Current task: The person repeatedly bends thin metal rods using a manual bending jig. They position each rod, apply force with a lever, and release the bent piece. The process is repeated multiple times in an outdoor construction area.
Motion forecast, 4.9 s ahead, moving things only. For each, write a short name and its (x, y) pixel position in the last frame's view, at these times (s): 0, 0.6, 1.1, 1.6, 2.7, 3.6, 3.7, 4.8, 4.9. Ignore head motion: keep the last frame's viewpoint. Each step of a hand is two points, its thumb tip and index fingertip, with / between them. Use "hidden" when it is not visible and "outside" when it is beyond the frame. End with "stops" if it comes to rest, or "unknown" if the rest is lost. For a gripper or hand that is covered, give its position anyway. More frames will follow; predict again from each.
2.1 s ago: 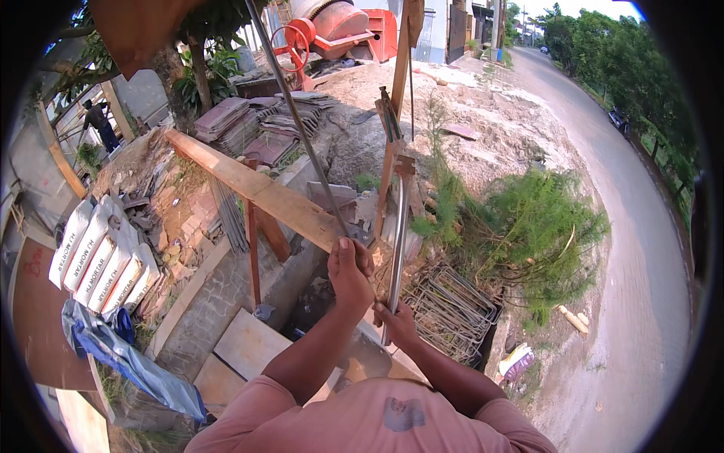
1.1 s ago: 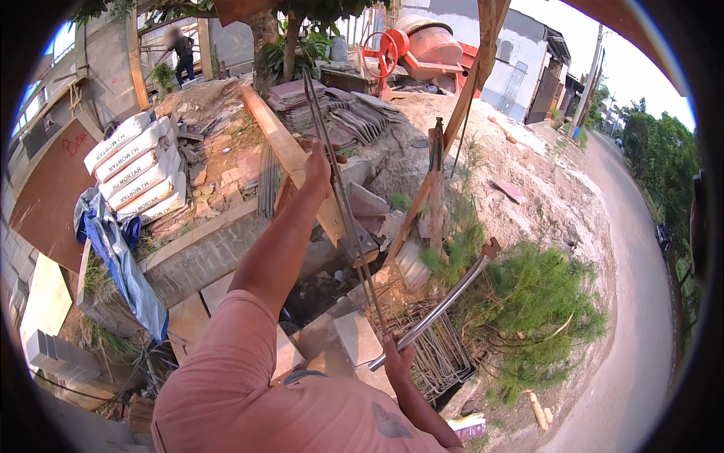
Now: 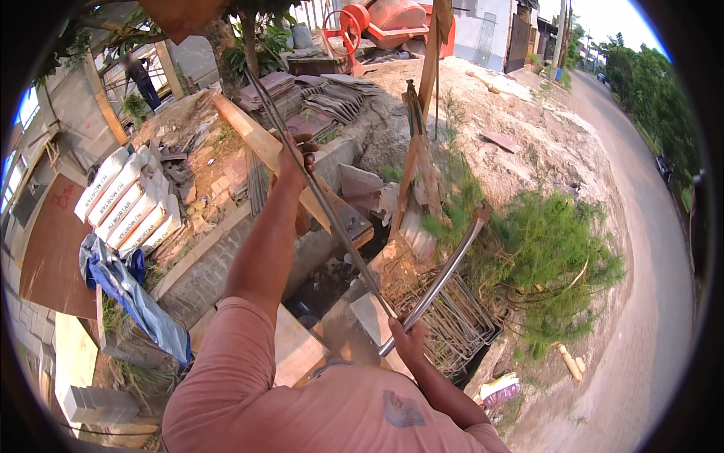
thin bent steel rod: (320, 198) (332, 251) (325, 242) (327, 236) (320, 222) hidden hidden (326, 252) (323, 254)
shiny metal bending lever: (439, 281) (442, 246) (428, 232) (418, 231) (399, 232) (434, 274) (435, 272) (427, 254) (427, 256)
left hand: (284, 133)/(307, 138) (267, 197)/(273, 201) (274, 200)/(280, 203) (285, 198)/(290, 200) (305, 174)/(293, 165) unknown
right hand: (390, 321)/(394, 326) (416, 285)/(418, 288) (412, 291)/(418, 289) (401, 285)/(408, 288) (385, 266)/(392, 269) (471, 259)/(474, 255) (473, 257)/(474, 252) (460, 222)/(466, 219) (465, 225)/(465, 222)

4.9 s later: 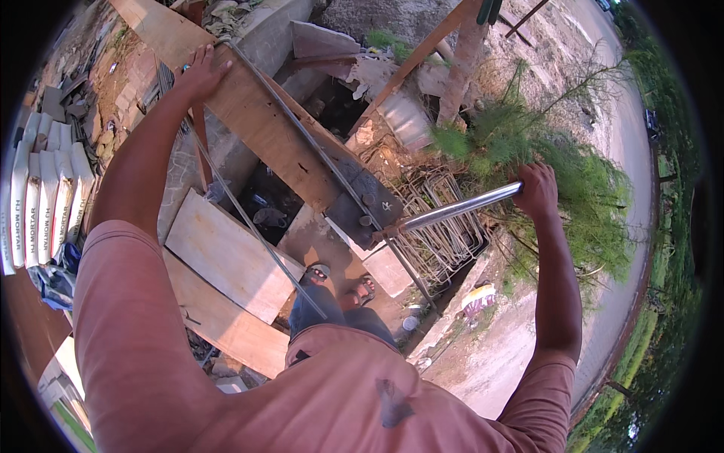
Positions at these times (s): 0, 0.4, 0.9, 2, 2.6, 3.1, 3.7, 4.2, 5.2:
thin bent steel rod: (288, 183) (294, 172) (304, 150) (284, 139) (267, 158) (271, 165) (274, 142) (295, 113) (279, 167)
shiny metal bending lever: (455, 210) (455, 222) (432, 272) (395, 291) (388, 292) (271, 276) (318, 187) (410, 138) (430, 157)
left hand: (228, 64)/(208, 46) (229, 59)/(212, 40) (243, 55)/(225, 35) (236, 54)/(221, 34) (224, 68)/(213, 44) (224, 66)/(208, 45) (165, 60)/(175, 51) (216, 15)/(221, 22) (209, 67)/(191, 70)
right hand: (517, 182)/(520, 179) (527, 227)/(526, 224) (461, 338)/(465, 339) (412, 368)/(416, 378) (406, 363)/(414, 370) (331, 322)/(338, 313) (340, 299)/(342, 298) (387, 264)/(393, 259) (402, 244)/(407, 247)

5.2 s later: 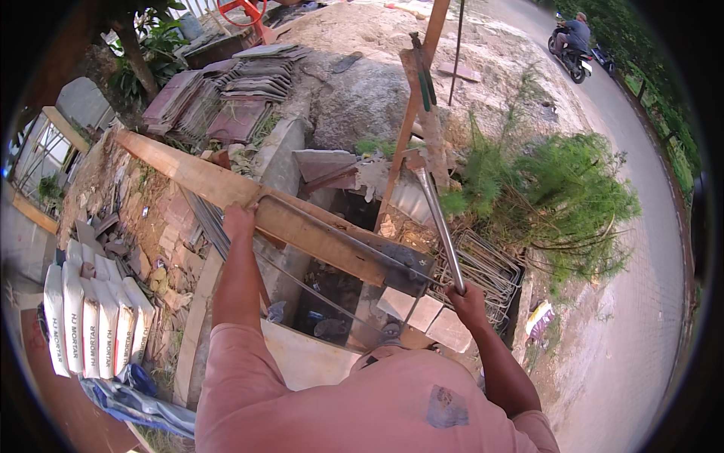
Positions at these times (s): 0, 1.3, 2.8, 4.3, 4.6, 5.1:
thin bent steel rod: (334, 272) (336, 257) (336, 266) (329, 250) (337, 257) (335, 259)
shiny metal bending lever: (439, 221) (471, 239) (475, 242) (476, 272) stops
left hand: (255, 206)/(239, 210) (254, 205)/(244, 205) (263, 208)/(241, 199) (266, 198)/(245, 190) stops
right hand: (445, 290)/(451, 292) (458, 299)/(462, 303) (501, 219)/(499, 211) (529, 276)/(532, 273) (531, 258)/(538, 263) (526, 261)/(536, 265)

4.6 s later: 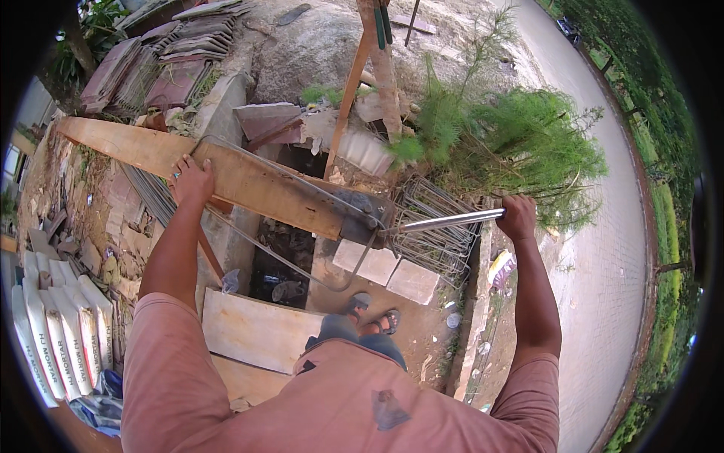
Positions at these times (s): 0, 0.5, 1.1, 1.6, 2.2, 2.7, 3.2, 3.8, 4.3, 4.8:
thin bent steel rod: (285, 213) (284, 215) (271, 203) (286, 214) (263, 186) (266, 216) (269, 216) (319, 263) (301, 274) (299, 282)
shiny metal bending lever: (445, 221) (440, 221) (415, 269) (429, 271) (415, 271) (405, 279) (450, 246) (466, 262) (474, 271) (456, 305)
left hand: (206, 161)/(183, 155) (204, 162)/(181, 156) (200, 152)/(177, 146) (206, 159)/(184, 152) (196, 144)/(176, 139) (200, 162)/(181, 156) (253, 262)/(257, 246) (276, 221)/(264, 227) (271, 247)/(262, 255) (283, 254)/(275, 263)
right hand: (498, 203)/(505, 209) (492, 207)/(502, 211) (458, 327)/(466, 329) (466, 318)/(483, 320) (459, 328)/(461, 330) (444, 329)/(453, 334) (460, 293)/(463, 299) (471, 383)/(476, 383) (478, 308)/(482, 311) (470, 334)/(477, 332)

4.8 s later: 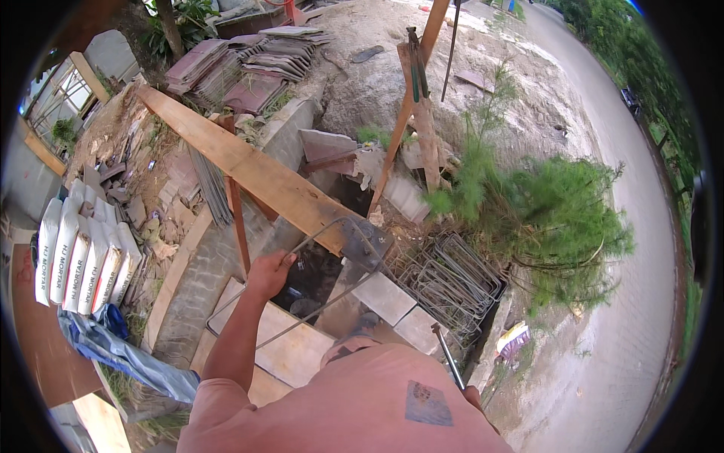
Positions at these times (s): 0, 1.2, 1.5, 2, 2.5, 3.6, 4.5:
shiny metal bending lever: (450, 360) (448, 293) (424, 316) (406, 309) (433, 216) (382, 194) (454, 298)
right hand: (454, 392)/(463, 392) (471, 331)/(482, 338) (462, 344)/(481, 344) (445, 347)/(461, 348) (486, 220)/(489, 212) (444, 178)/(442, 179) (465, 332)/(477, 335)

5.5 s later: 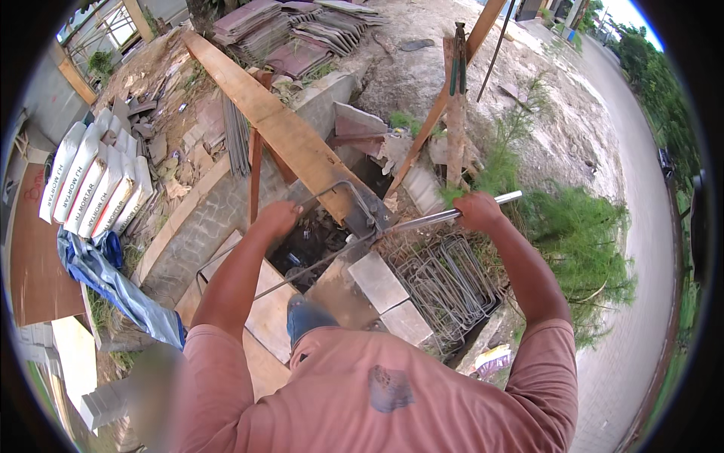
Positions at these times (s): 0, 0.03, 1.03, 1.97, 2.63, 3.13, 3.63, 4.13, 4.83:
thin bent steel rod: (294, 243) (294, 243) (304, 229) (293, 240) (285, 236) (285, 250) (349, 285) (406, 320) (489, 313)
shiny metal bending lever: (443, 215) (444, 214) (445, 221) (426, 268) (406, 281) (405, 283) (413, 385) (363, 403) (377, 409)
left hand: (301, 206)/(292, 213) (301, 206)/(291, 212) (302, 196)/(292, 203) (308, 197)/(300, 202) (299, 188)/(290, 202) (292, 200)/(282, 213) (351, 286)/(337, 277) (393, 338)/(392, 330) (473, 299)/(466, 295)
right hand: (461, 219)/(463, 211) (461, 218)/(462, 211) (483, 229)/(488, 227) (461, 314)/(475, 317) (411, 329)/(423, 344) (410, 342)/(419, 351) (404, 398)/(404, 401) (348, 420)/(342, 428) (358, 421)/(353, 427)

